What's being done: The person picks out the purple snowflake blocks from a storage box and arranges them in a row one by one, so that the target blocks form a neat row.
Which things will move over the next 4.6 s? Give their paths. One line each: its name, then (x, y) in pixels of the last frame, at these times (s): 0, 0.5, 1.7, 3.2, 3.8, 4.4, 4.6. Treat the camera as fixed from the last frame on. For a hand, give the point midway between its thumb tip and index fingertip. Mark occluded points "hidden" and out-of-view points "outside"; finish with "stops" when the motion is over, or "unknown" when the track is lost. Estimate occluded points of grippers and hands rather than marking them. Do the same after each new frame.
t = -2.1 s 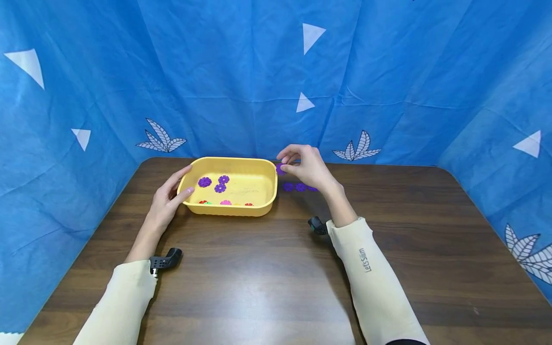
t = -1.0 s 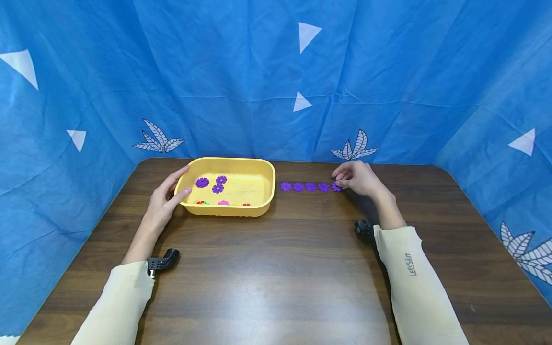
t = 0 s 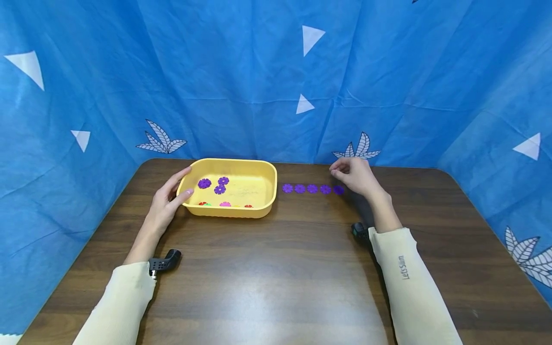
purple snowflake block: (220, 190) (220, 190) (220, 190) (222, 193) (222, 194) (226, 190) (234, 184)
right hand: (333, 171) (303, 162) (230, 168) (219, 196) (218, 195) (224, 186) (232, 180)

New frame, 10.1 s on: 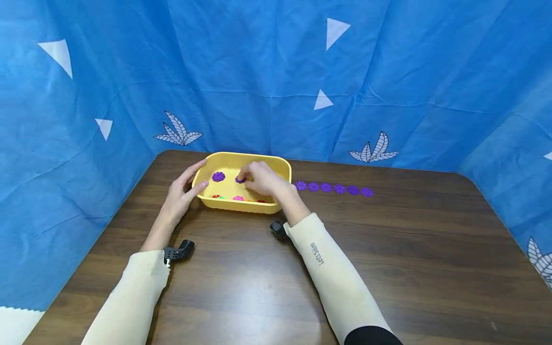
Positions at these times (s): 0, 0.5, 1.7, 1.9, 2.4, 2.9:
purple snowflake block: (241, 178) (242, 183) (245, 183) (248, 178) (264, 168) (280, 169)
right hand: (239, 183) (238, 186) (241, 179) (245, 174) (262, 163) (279, 163)

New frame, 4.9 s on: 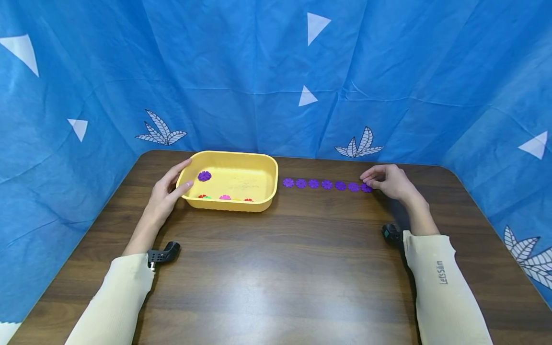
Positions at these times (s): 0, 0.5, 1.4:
right hand: (367, 181) (363, 174) (311, 155)

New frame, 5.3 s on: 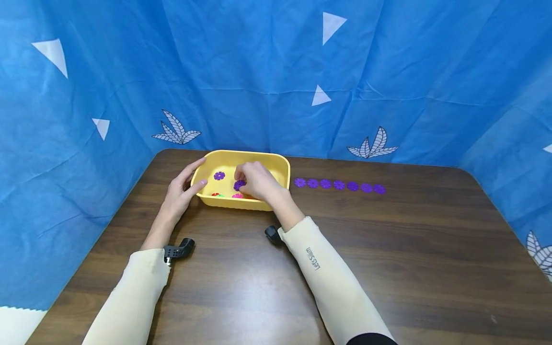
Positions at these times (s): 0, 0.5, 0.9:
purple snowflake block: (240, 184) (246, 175) (270, 165)
right hand: (236, 185) (243, 175) (268, 164)

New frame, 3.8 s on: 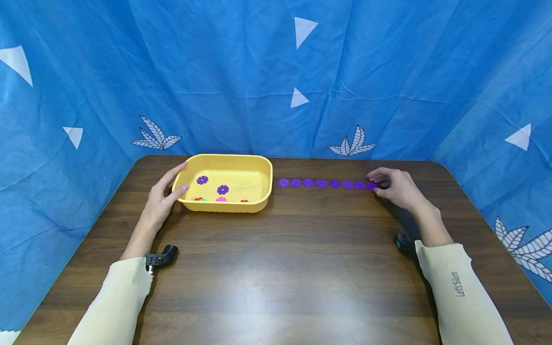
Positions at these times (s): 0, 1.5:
right hand: (373, 184) (299, 151)

